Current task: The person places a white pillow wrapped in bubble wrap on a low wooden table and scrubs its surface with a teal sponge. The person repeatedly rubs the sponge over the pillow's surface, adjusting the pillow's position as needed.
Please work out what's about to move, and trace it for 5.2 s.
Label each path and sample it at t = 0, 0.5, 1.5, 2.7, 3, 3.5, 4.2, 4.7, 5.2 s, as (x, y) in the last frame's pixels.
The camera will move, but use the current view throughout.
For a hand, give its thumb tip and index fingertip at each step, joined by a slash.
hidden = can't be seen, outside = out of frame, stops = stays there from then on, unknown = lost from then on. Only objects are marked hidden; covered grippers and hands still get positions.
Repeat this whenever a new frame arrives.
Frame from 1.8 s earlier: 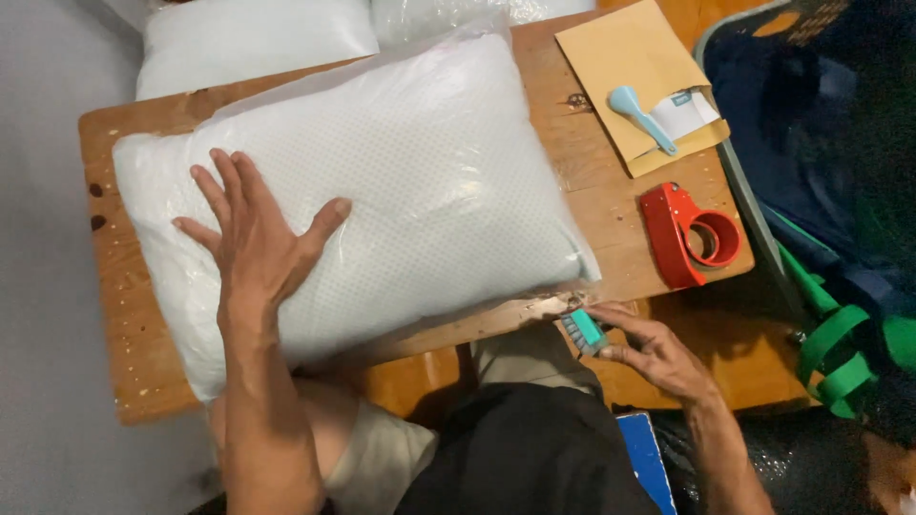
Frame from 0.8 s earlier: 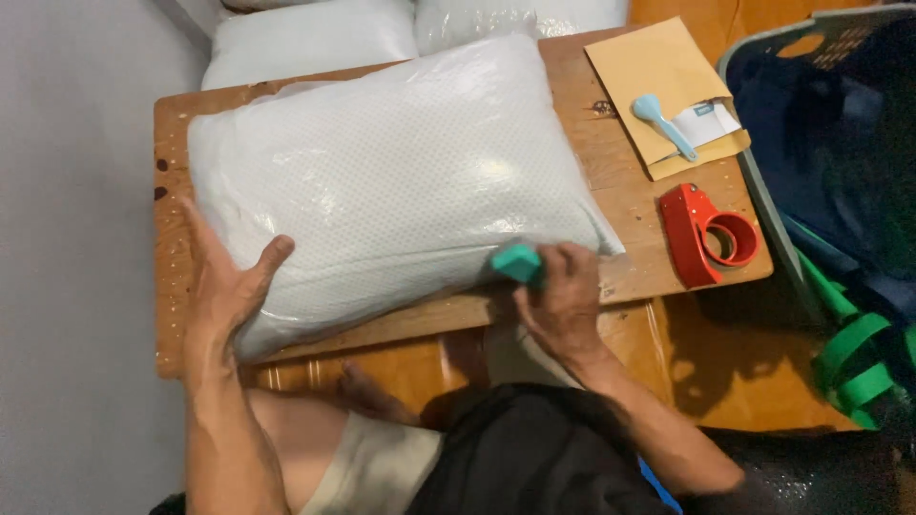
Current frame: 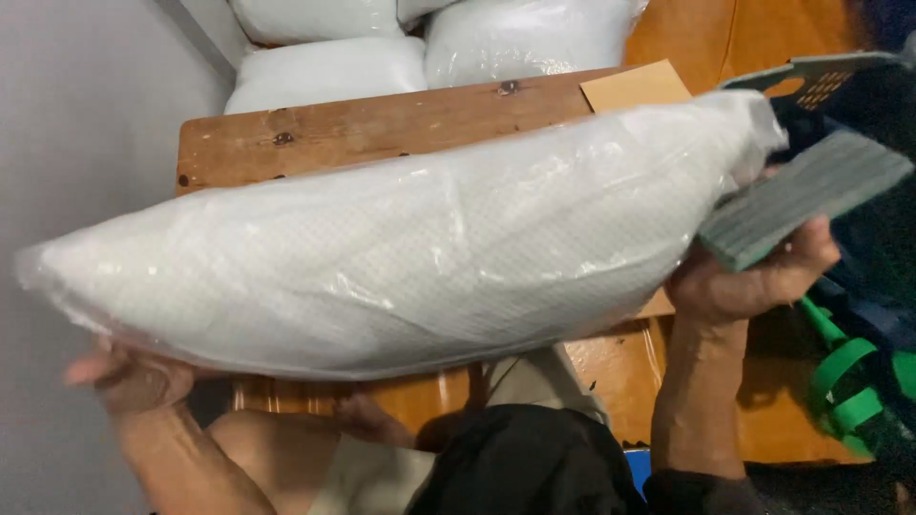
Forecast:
white plastic-wrapped pillow: (415, 243) (411, 228) (402, 225) (403, 225) (412, 216) (415, 210) (413, 217) (413, 218) (404, 220)
teal sponge: (801, 197) (598, 90) (435, 112) (426, 123) (532, 80) (610, 57) (502, 94) (541, 86) (557, 65)
left hand: (93, 358)/(140, 269) (221, 195)/(190, 200) (417, 235)/(365, 174) (415, 228)/(365, 171) (418, 222)/(368, 164) (414, 220)/(364, 162) (411, 209)/(361, 158) stops
right hand: (813, 230)/(755, 169) (601, 77)/(589, 89) (449, 104)/(449, 114) (452, 152)/(423, 114) (546, 95)/(533, 82) (598, 71)/(615, 47) (512, 109)/(510, 90) (553, 101)/(555, 88) (553, 87)/(569, 59)

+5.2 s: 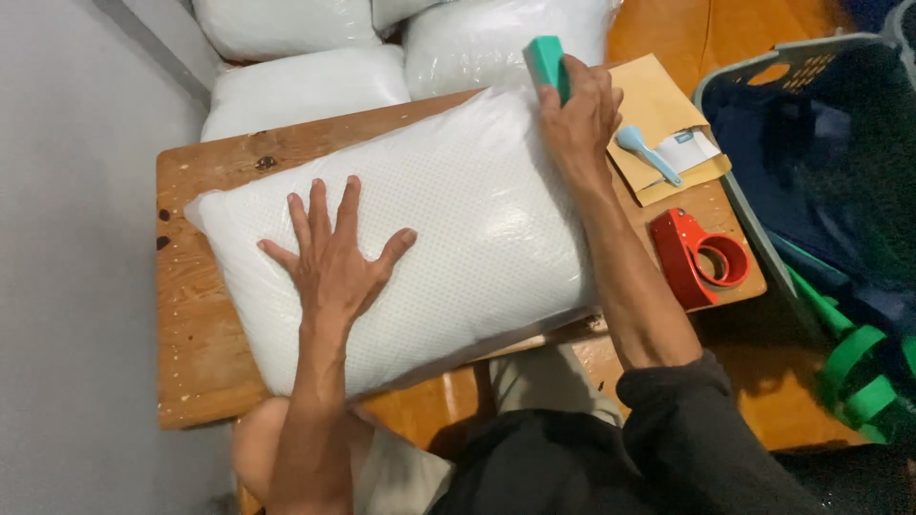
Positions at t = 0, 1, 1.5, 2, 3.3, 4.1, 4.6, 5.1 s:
white plastic-wrapped pillow: (404, 243) (410, 233) (406, 235) (417, 240) (407, 230) (417, 221) (421, 215) (416, 226)
teal sponge: (547, 69) (528, 105) (555, 129) (434, 155) (555, 95) (553, 147) (427, 187) (570, 152)
left hand: (409, 230)/(352, 179) (424, 241)/(351, 177) (430, 246)/(355, 178) (426, 267)/(361, 190) (418, 245)/(330, 179) (437, 267)/(349, 173) (421, 281)/(355, 190) (436, 290)/(352, 190)
right hand: (545, 92)/(559, 62) (536, 127)/(539, 98) (557, 141)/(555, 157) (452, 189)/(451, 137) (551, 117)/(559, 94) (552, 155)/(554, 157) (444, 218)/(442, 175) (572, 170)/(574, 145)

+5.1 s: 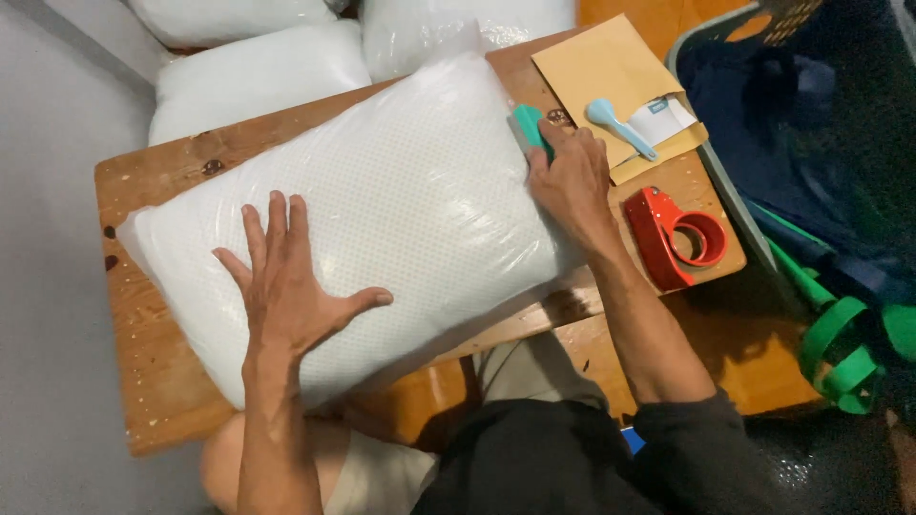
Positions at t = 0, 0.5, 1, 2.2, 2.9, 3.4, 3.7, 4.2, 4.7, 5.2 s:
white plastic-wrapped pillow: (365, 229) (361, 220) (365, 227) (371, 223) (347, 243) (352, 240) (356, 243) (353, 239) stops
teal sponge: (531, 132) (498, 142) (456, 179) (338, 295) (540, 170) (421, 251) (409, 260) (555, 193) (423, 290) (519, 213)
left hand: (393, 296)/(290, 196) (392, 310)/(286, 195) (397, 316)/(291, 197) (374, 314)/(309, 222) (408, 323)/(310, 218) (406, 327)/(307, 214) (408, 329)/(308, 216) (407, 333)/(312, 214) (410, 343)/(314, 234) (407, 345)/(309, 229)
right hand: (534, 151)/(535, 123) (496, 174)/(516, 120) (464, 216)/(454, 181) (359, 324)/(340, 286) (542, 179)/(534, 172) (429, 270)/(444, 222) (422, 285)/(430, 241) (553, 198)/(557, 222) (430, 311)/(451, 271) (520, 235)/(537, 199)

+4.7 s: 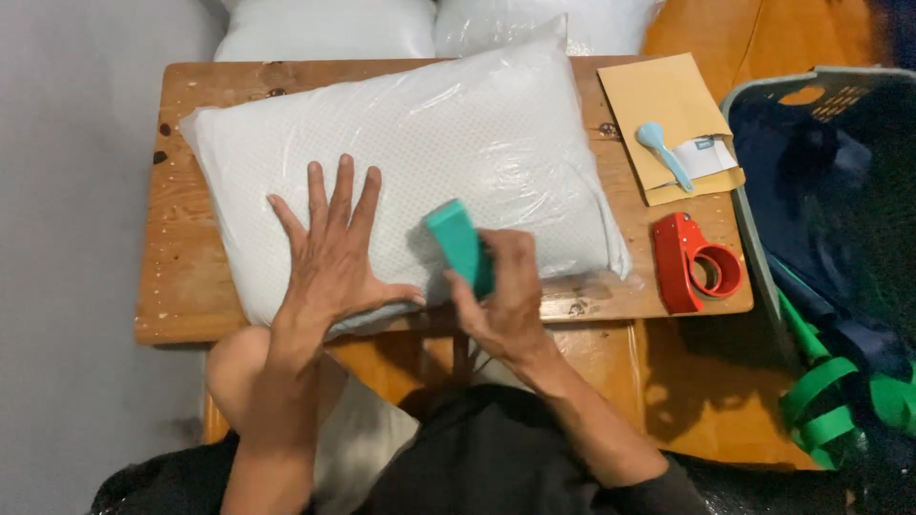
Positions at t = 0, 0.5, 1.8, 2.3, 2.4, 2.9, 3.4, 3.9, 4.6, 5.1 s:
teal sponge: (459, 245) (560, 202) (502, 234) (599, 218) (574, 226) (411, 272) (622, 227) (409, 297) (613, 197) (592, 158)
left hand: (427, 298)/(371, 169) (421, 301)/(366, 166) (415, 297)/(363, 162) (413, 297)/(363, 162) (413, 298)/(362, 162) (420, 295)/(362, 161) (411, 296)/(362, 160) stops
right hand: (461, 266)/(491, 233) (555, 222)/(580, 193) (499, 261)/(523, 231) (596, 221)/(588, 221) (601, 219)/(592, 220) (431, 291)/(444, 255) (600, 241)/(632, 228) (426, 313)/(441, 284) (611, 220)/(636, 180) (592, 187)/(584, 157)

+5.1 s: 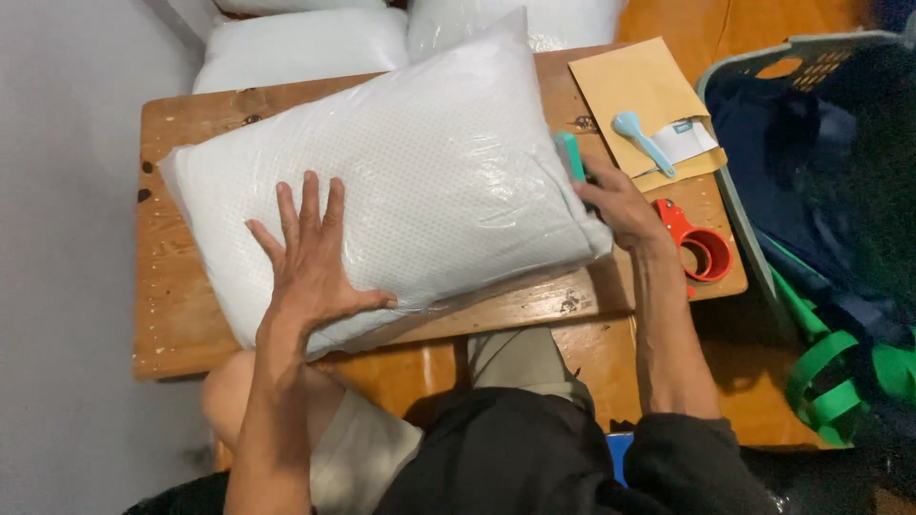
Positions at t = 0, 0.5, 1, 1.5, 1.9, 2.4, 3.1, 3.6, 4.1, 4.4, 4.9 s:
teal sponge: (570, 157) (602, 238) (582, 238) (505, 229) (379, 222) (411, 156) (172, 238) (421, 177) (201, 258) (168, 272) (417, 206)
left hand: (400, 307)/(333, 183) (324, 265)/(217, 190) (273, 242)/(191, 242) (335, 244)/(268, 220) (402, 218)/(361, 191) (421, 181)/(388, 146) (192, 235)/(172, 234) (435, 198)/(395, 160) (211, 258)/(196, 257) (192, 270)/(162, 267) (431, 221)/(398, 191)
right hand: (572, 186)/(563, 157) (596, 258)/(621, 219) (568, 258)/(595, 224) (493, 252)/(531, 204) (428, 284)/(401, 230) (455, 133)/(453, 101) (451, 143)/(451, 116) (466, 142)/(459, 115) (456, 142)/(451, 116) (461, 143)/(456, 118) (469, 143)/(461, 114)

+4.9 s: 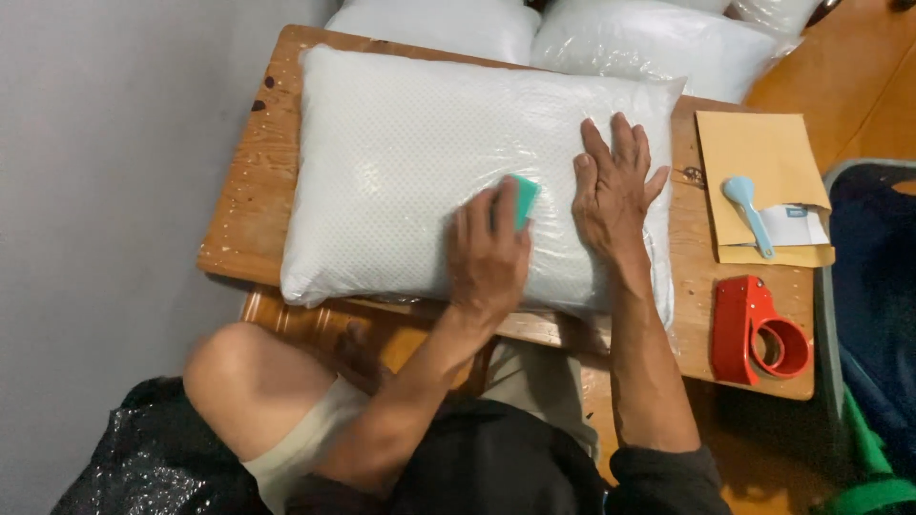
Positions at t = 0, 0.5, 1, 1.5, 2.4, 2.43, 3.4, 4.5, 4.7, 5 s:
teal sponge: (520, 200) (301, 182) (295, 206) (539, 224) (250, 213) (273, 212) (292, 219) (362, 265) (489, 278) (296, 266)
left hand: (527, 219)/(508, 180) (315, 188)/(283, 172) (293, 206)/(292, 206) (543, 239)/(534, 205) (276, 208)/(238, 199) (298, 208)/(257, 196) (290, 222)/(296, 219) (389, 268)/(340, 255) (495, 291)/(477, 272) (321, 263)/(272, 257)

